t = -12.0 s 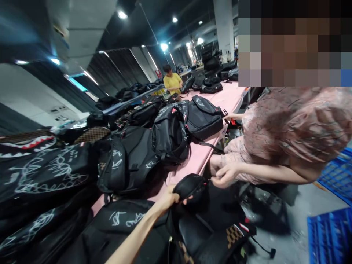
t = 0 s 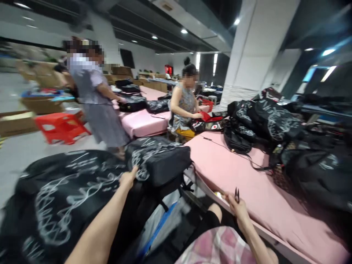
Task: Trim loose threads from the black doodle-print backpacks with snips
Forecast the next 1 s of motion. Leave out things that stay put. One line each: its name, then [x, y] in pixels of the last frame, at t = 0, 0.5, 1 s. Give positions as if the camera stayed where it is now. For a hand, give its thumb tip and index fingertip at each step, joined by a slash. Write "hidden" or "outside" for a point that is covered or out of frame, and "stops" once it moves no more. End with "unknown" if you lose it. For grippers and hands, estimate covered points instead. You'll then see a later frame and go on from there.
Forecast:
small black thread snips: [237, 196] outside [318, 246]
right hand: [225, 190]/[221, 190] outside [326, 255]/[320, 244]

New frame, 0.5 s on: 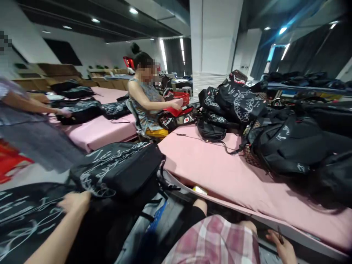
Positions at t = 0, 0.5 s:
small black thread snips: [280, 235] [280, 204]
right hand: [269, 229]/[267, 229] [286, 209]/[282, 201]

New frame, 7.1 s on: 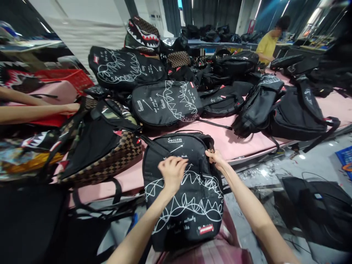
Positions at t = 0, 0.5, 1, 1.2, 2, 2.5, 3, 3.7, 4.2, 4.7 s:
black doodle-print backpack: [183, 189] [185, 187] [185, 188] [186, 188] [181, 179] [184, 189] [185, 183] [187, 196] [185, 197] [184, 197]
small black thread snips: [210, 152] [211, 149] hidden hidden hidden hidden [231, 156] [230, 153] stops
left hand: [184, 162]/[185, 159] [195, 156]/[197, 158] [193, 155]/[194, 157] [193, 155]/[194, 156] [185, 180]/[188, 186] [184, 185]/[186, 184] [203, 181]/[197, 174] [194, 201]/[194, 197] unknown
right hand: [204, 152]/[212, 155] [205, 150]/[209, 153] [202, 157]/[201, 154] [202, 156]/[202, 154] [202, 179]/[201, 173] [210, 189]/[205, 190] [229, 157]/[229, 155] [206, 187]/[197, 184] unknown

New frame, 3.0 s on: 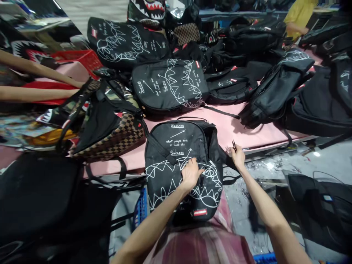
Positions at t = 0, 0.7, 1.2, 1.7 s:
black doodle-print backpack: [183, 169] [182, 182] [181, 182] [179, 182]
left hand: [201, 168]/[196, 161] [189, 187]/[189, 183] unknown
right hand: [231, 147]/[232, 145] [203, 175]/[194, 171] unknown

